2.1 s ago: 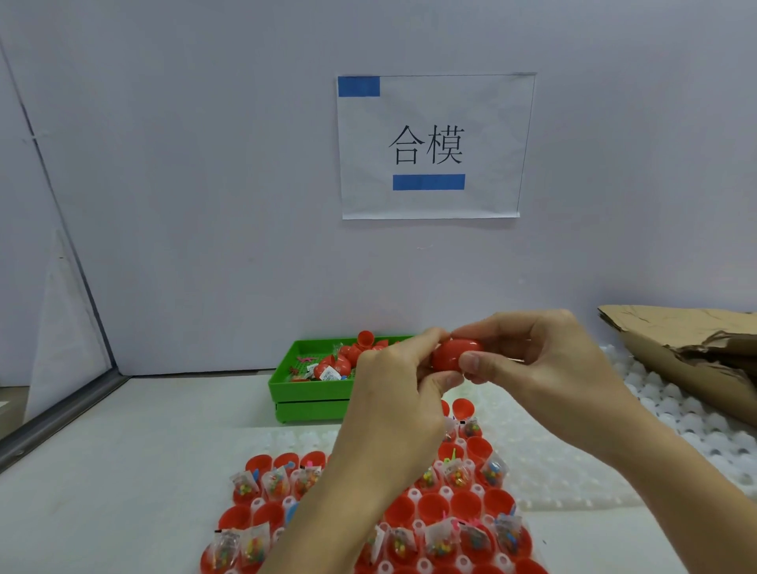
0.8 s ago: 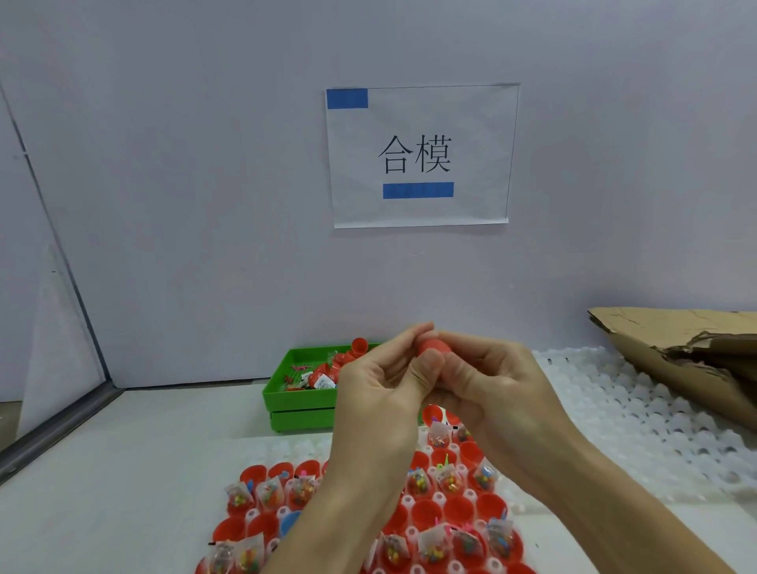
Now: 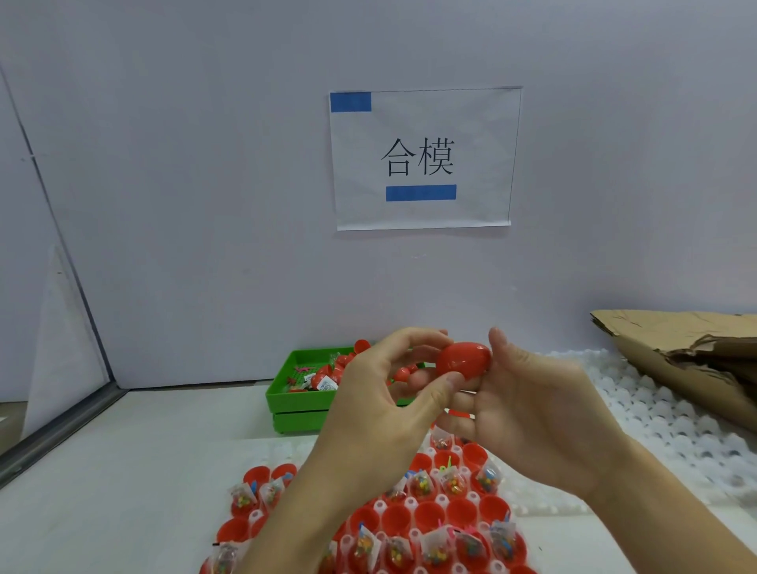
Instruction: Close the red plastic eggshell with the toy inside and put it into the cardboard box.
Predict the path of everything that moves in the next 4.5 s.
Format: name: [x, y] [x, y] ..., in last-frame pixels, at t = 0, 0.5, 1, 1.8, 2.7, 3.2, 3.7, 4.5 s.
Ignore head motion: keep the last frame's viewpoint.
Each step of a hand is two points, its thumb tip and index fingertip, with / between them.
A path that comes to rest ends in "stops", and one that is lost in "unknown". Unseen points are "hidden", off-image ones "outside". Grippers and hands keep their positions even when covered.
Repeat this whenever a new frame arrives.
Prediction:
red plastic eggshell with toy: [464, 360] [452, 359] [451, 367] [391, 336] [429, 352] [438, 369] [444, 356] [442, 378]
left hand: [459, 376]/[460, 346] [485, 383]/[445, 316] [468, 378]/[465, 348] [392, 320]/[401, 339] [426, 350]/[448, 359] [437, 357]/[457, 381] [445, 363]/[443, 337] [417, 381]/[435, 385]
right hand: [480, 332]/[414, 360] [456, 366]/[426, 356] [460, 340]/[412, 364] [462, 331]/[437, 336] [432, 373]/[422, 323] [446, 366]/[437, 343] [453, 368]/[444, 337] [444, 385]/[437, 379]

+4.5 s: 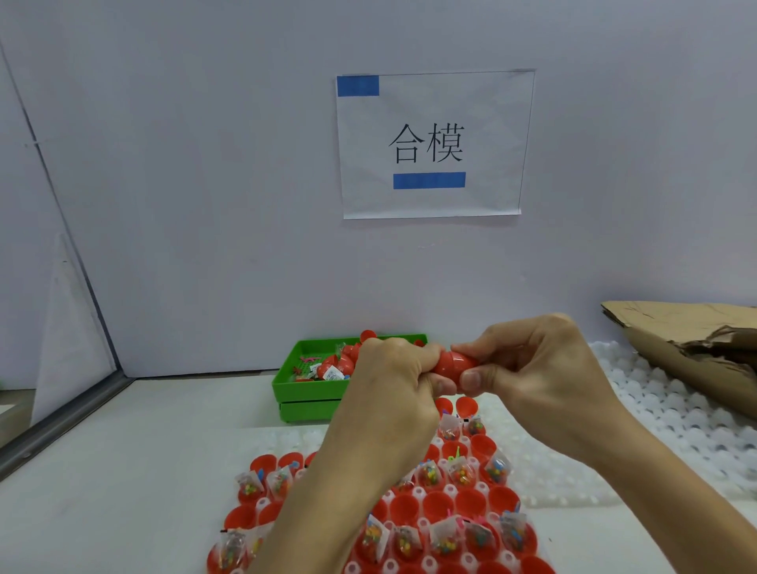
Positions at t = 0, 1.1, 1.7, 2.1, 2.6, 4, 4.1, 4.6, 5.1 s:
red plastic eggshell with toy: [453, 367] [443, 341] [450, 353] [455, 337] [453, 329] [349, 336] [349, 336] hidden hidden
left hand: [427, 370]/[445, 375] [451, 357]/[447, 328] [431, 362]/[457, 354] [476, 356]/[453, 296] [470, 352]/[464, 309] [335, 324]/[332, 336] [338, 318]/[335, 333] [334, 329]/[328, 327] [450, 409]/[453, 414]
right hand: [455, 374]/[449, 367] [457, 348]/[447, 317] [463, 354]/[458, 343] [466, 341]/[459, 320] [481, 328]/[459, 308] [358, 322]/[365, 325] [362, 325]/[366, 324] [431, 339]/[424, 341] [535, 395]/[512, 390]

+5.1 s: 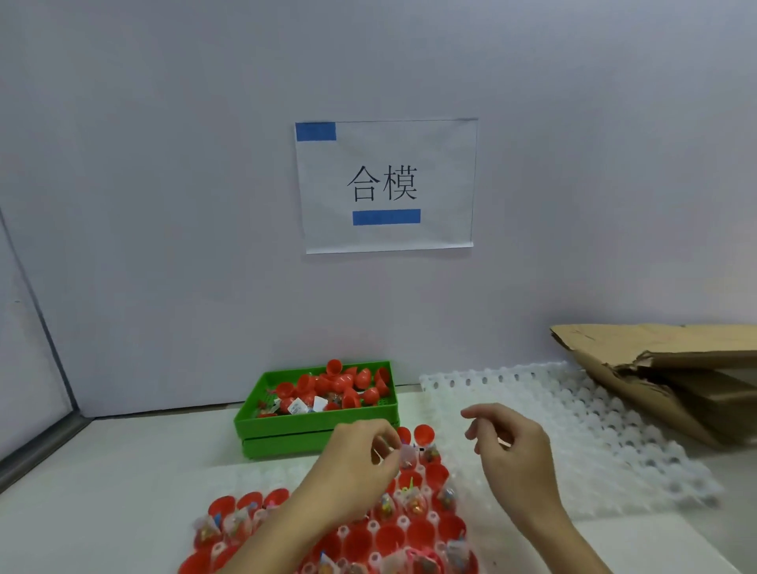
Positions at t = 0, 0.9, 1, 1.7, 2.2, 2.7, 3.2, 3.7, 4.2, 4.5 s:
red plastic eggshell with toy: [406, 449] [410, 448] [410, 448] [399, 442] [392, 452] [386, 434] [388, 431] [390, 425] [388, 413] [394, 388]
left hand: [404, 442]/[406, 447] [414, 452]/[397, 428] [403, 453]/[397, 430] [396, 434]/[384, 414] [372, 451]/[388, 411] [382, 423]/[380, 380] [381, 420]/[380, 382] [389, 416]/[383, 394] [388, 405]/[386, 405] [404, 403]/[381, 370]
right hand: [483, 423]/[459, 421] [469, 454]/[448, 455] [468, 455]/[446, 456] [472, 453]/[450, 450] [421, 404]/[404, 391] [385, 419]/[378, 414] [382, 420]/[380, 417] [389, 410]/[384, 411] [391, 418]/[385, 400] [399, 389]/[396, 379]

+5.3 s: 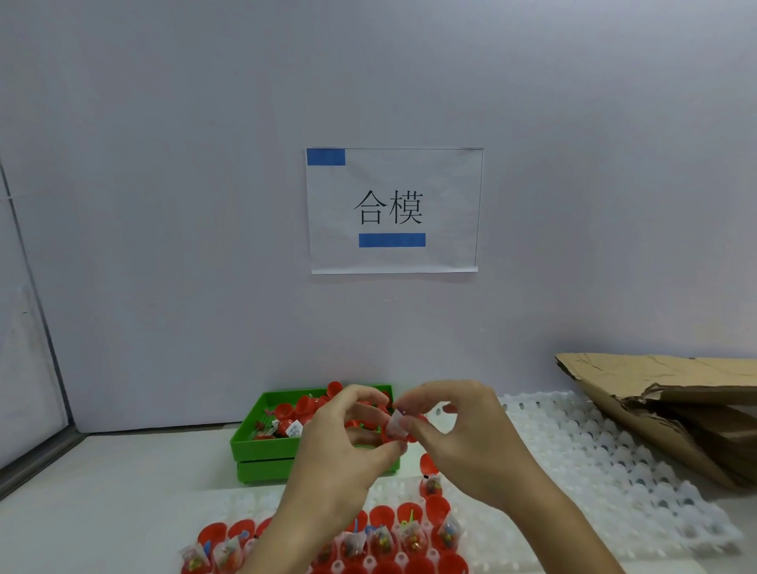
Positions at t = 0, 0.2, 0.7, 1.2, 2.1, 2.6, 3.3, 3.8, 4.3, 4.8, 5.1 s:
red plastic eggshell with toy: [399, 427] [397, 427] [405, 432] [405, 421] [412, 430] [412, 419] [414, 427] [415, 428] [414, 427] [416, 413] [416, 407]
left hand: [409, 444]/[394, 407] [408, 445]/[395, 408] [419, 446]/[407, 406] [411, 429]/[414, 424] [422, 444]/[411, 415] [408, 433]/[407, 402] [404, 419]/[411, 422] [406, 412]/[408, 416] [407, 414]/[410, 414] [420, 423]/[416, 400] [414, 415]/[411, 396]
right hand: [400, 414]/[390, 413] [395, 422]/[385, 418] [416, 423]/[390, 418] [405, 428]/[389, 409] [421, 416]/[400, 414] [412, 416]/[397, 404] [413, 417]/[397, 402] [412, 419]/[396, 404] [411, 419]/[397, 402] [418, 405]/[404, 385] [427, 394]/[402, 382]

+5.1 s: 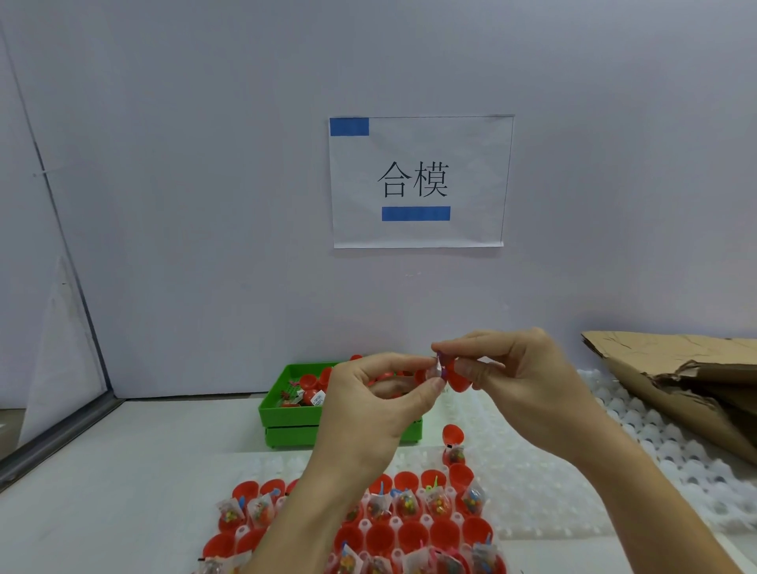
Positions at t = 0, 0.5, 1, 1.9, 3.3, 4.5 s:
left hand: [445, 381]/[441, 364] [436, 381]/[432, 355] [440, 383]/[444, 373] [446, 384]/[434, 346] [441, 387]/[450, 342] [451, 388]/[446, 357]
right hand: [455, 363]/[431, 350] [460, 370]/[444, 343] [453, 377]/[424, 341] [454, 377]/[436, 346] [447, 382]/[429, 354] [445, 373]/[436, 351]

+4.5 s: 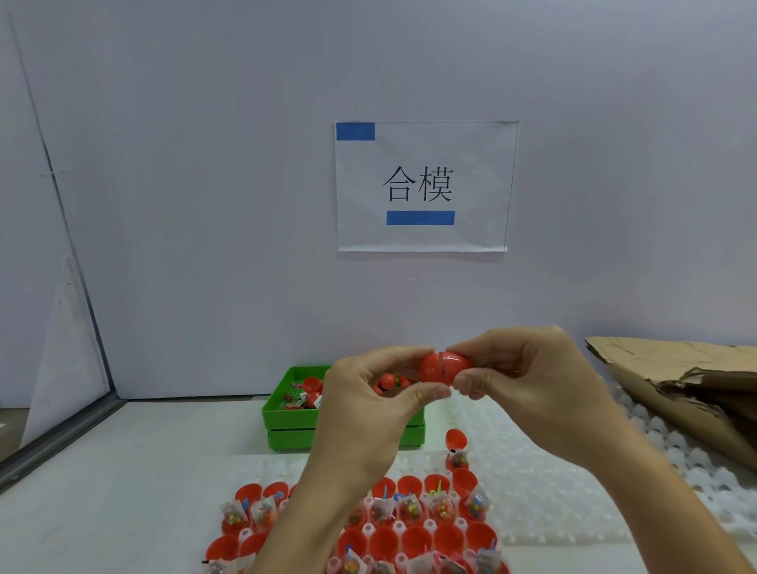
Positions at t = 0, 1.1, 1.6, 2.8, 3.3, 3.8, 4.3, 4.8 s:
red plastic eggshell with toy: [445, 367] [442, 361] [442, 368] [438, 365] [439, 371] [438, 369] [438, 375] [440, 387]
left hand: [458, 393]/[453, 362] [452, 383]/[451, 343] [446, 387]/[448, 344] [448, 386]/[442, 345] [443, 387]/[449, 349] [447, 388]/[446, 344] [439, 383]/[451, 351] [414, 377]/[437, 358]
right hand: [451, 377]/[443, 356] [452, 367]/[442, 350] [450, 375]/[440, 352] [448, 375]/[444, 349] [448, 378]/[440, 353] [446, 378]/[440, 348] [447, 382]/[439, 355] [448, 388]/[429, 369]

